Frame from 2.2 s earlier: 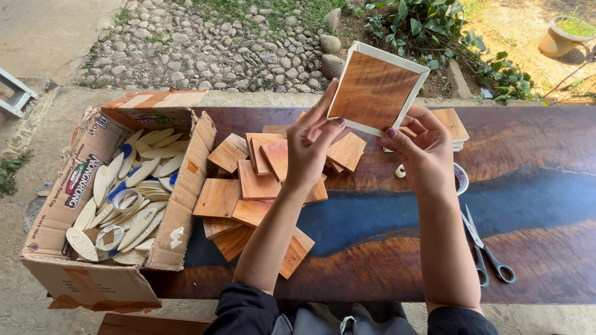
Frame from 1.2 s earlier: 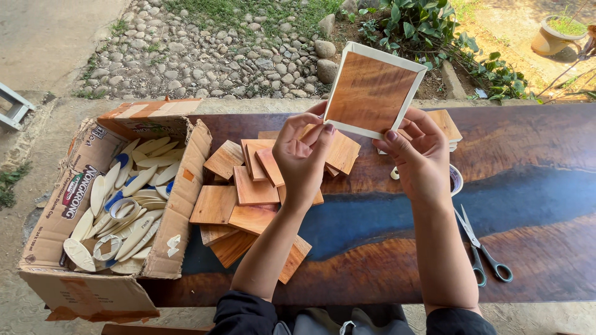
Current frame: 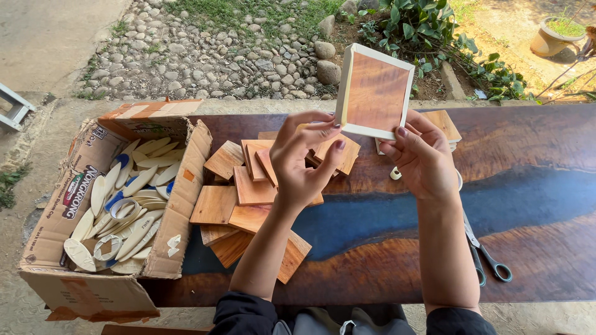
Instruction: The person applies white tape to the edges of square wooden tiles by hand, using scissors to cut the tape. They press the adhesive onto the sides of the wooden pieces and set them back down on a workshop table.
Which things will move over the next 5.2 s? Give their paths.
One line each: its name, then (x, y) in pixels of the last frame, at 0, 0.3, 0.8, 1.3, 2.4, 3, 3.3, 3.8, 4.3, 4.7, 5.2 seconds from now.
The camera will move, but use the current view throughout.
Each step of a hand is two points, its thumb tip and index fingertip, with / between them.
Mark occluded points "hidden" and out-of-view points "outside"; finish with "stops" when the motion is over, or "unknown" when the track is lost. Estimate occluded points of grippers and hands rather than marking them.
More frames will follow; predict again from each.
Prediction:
square wooden tile with white-taped edges: (376, 92) (372, 105) (367, 108) (371, 107) (373, 105) (366, 119) (368, 117) (370, 107) (360, 100) (365, 97) (369, 105)
left hand: (341, 141)/(336, 129) (330, 133)/(331, 101) (338, 143)/(333, 117) (342, 146)/(335, 116) (347, 138)/(345, 121) (345, 140)/(348, 115) (346, 138)/(349, 115) (353, 139)/(349, 110) (367, 139)/(354, 124) (362, 146)/(347, 126) (346, 146)/(343, 141)
right hand: (403, 131)/(393, 116) (400, 136)/(395, 116) (397, 137)/(395, 118) (394, 138)/(397, 116) (384, 138)/(428, 100) (374, 157)/(440, 144) (376, 148)/(417, 106) (381, 144)/(432, 132) (361, 143)/(383, 106) (373, 141)/(385, 105) (373, 154)/(386, 115)

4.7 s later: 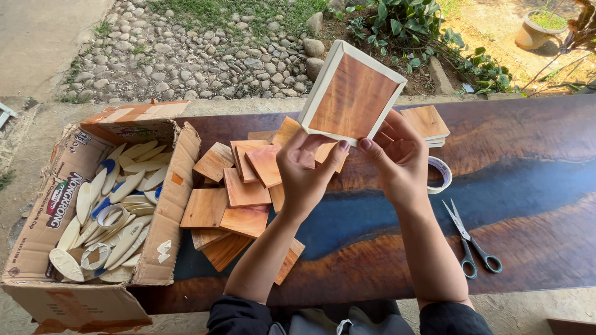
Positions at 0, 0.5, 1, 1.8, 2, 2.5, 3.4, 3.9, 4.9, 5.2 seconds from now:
square wooden tile with white-taped edges: (352, 95) (356, 103) (369, 96) (372, 103) (364, 96) (354, 104) (350, 115) (364, 108) (358, 115) (343, 118)
left hand: (351, 145)/(335, 125) (334, 144)/(331, 140) (331, 137)/(313, 122) (319, 137)/(302, 129) (347, 149)/(307, 92) (326, 140)/(300, 101) (287, 140)/(288, 113) (314, 147)/(311, 106) (341, 157)/(305, 100) (357, 158)/(323, 108)
right hand: (361, 138)/(373, 103) (361, 152)/(373, 112) (378, 136)/(385, 104) (377, 145)/(388, 110) (369, 141)/(380, 109) (359, 149)/(367, 115) (350, 164)/(361, 129) (372, 150)/(378, 117) (394, 137)/(418, 100) (378, 137)/(392, 103)

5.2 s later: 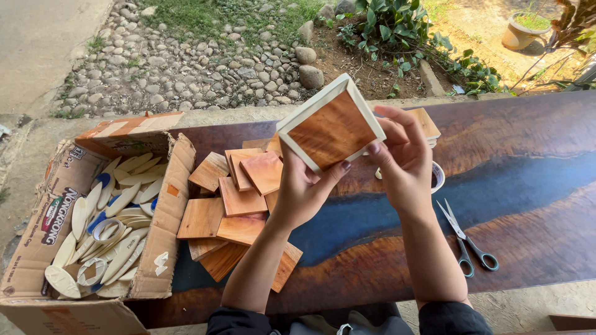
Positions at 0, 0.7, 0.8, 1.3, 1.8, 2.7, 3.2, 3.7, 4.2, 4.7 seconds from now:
square wooden tile with white-taped edges: (331, 126) (333, 136) (335, 137) (324, 135) (325, 135) (342, 147) (345, 161) (346, 163) (340, 165) (341, 162)
left hand: (346, 163)/(311, 117) (362, 169)/(320, 131) (369, 171)/(326, 132) (358, 163)/(306, 130) (364, 164)/(321, 126) (330, 175)/(315, 115) (334, 178)/(321, 131) (339, 181)/(328, 141) (330, 182)/(321, 130) (331, 181)/(319, 132)
right hand: (366, 142)/(377, 109) (363, 152)/(377, 114) (371, 149)/(383, 116) (375, 136)/(369, 116) (370, 145)/(374, 117) (382, 141)/(382, 100) (375, 150)/(375, 125) (379, 147)/(377, 135) (384, 147)/(376, 137) (377, 138)/(370, 126)

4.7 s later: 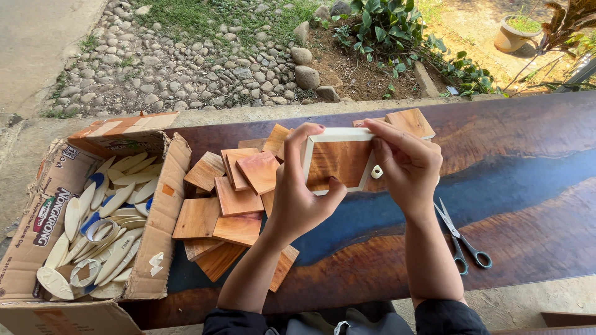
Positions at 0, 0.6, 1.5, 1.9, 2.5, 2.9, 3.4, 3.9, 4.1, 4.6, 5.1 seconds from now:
square wooden tile with white-taped edges: (339, 160) (325, 152) (336, 161) (335, 160) (337, 156) (334, 154) (338, 165) (338, 165) (340, 168) (345, 173) (353, 177)
left hand: (329, 180)/(317, 130) (318, 174)/(288, 126) (329, 181)/(308, 140) (326, 179)/(309, 137) (328, 174)/(321, 128) (325, 170)/(321, 120) (329, 180)/(333, 128) (328, 183)/(333, 130) (329, 188)/(335, 137) (336, 191)/(345, 145) (342, 196)/(360, 150)
right hand: (374, 136)/(367, 124) (365, 161)/(364, 107) (367, 160)/(380, 121) (369, 156)/(380, 125) (378, 140)/(386, 131) (363, 140)/(361, 130) (360, 147)/(348, 136) (368, 158)/(347, 141) (366, 160)/(351, 144) (360, 155)/(356, 147) (357, 159)/(365, 151)

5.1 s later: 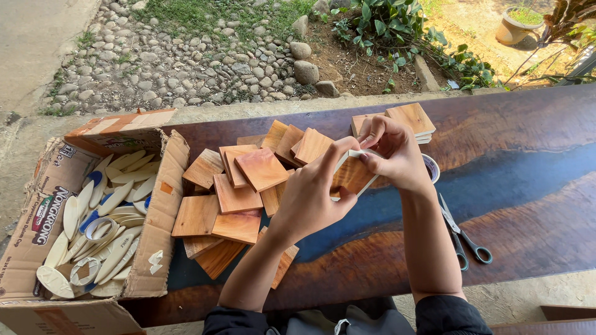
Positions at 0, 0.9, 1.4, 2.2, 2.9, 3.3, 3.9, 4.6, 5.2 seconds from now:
square wooden tile with white-taped edges: (352, 174) (342, 173) (341, 179) (343, 183) (346, 181) (342, 182) (338, 180) (333, 180) (326, 184)
left hand: (341, 193)/(359, 147) (330, 169)/(342, 174) (327, 214)/(315, 164) (326, 206)/(318, 173) (333, 206)/(323, 181) (335, 204)/(320, 180) (339, 203)/(314, 176) (344, 206)/(310, 173) (319, 192)/(303, 168)
right hand: (356, 155)/(364, 148) (364, 166)/(350, 153) (360, 183)/(367, 156) (359, 188)/(362, 159) (362, 186)/(369, 158) (358, 187)/(366, 160) (357, 191)/(366, 162) (349, 197)/(364, 165) (335, 212)/(359, 169)

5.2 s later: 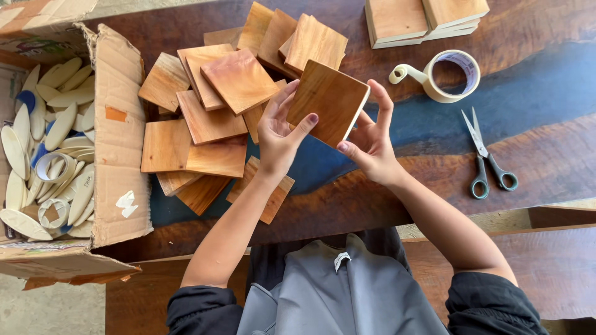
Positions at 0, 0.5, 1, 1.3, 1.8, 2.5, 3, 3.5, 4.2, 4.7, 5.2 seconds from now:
square wooden tile with white-taped edges: (328, 103) (326, 112) (329, 115) (326, 117) (321, 130) (329, 138) (324, 140) (327, 151) (330, 164) (330, 163) (333, 159)
left hand: (317, 116)/(296, 81) (319, 124)/(298, 85) (321, 127)/(300, 89) (320, 132)/(303, 92) (319, 120)/(314, 112) (326, 132)/(323, 116) (324, 138)/(322, 121) (330, 152)/(331, 136) (338, 168)/(338, 150) stops
right hand: (339, 142)/(375, 81) (354, 130)/(375, 106) (375, 113)/(379, 107) (373, 120)/(378, 117) (350, 137)/(352, 87) (367, 127)/(364, 121) (360, 128)/(360, 125) (348, 139)/(341, 126) (345, 143)/(345, 148) (339, 144)/(339, 150) (332, 155)/(339, 151)

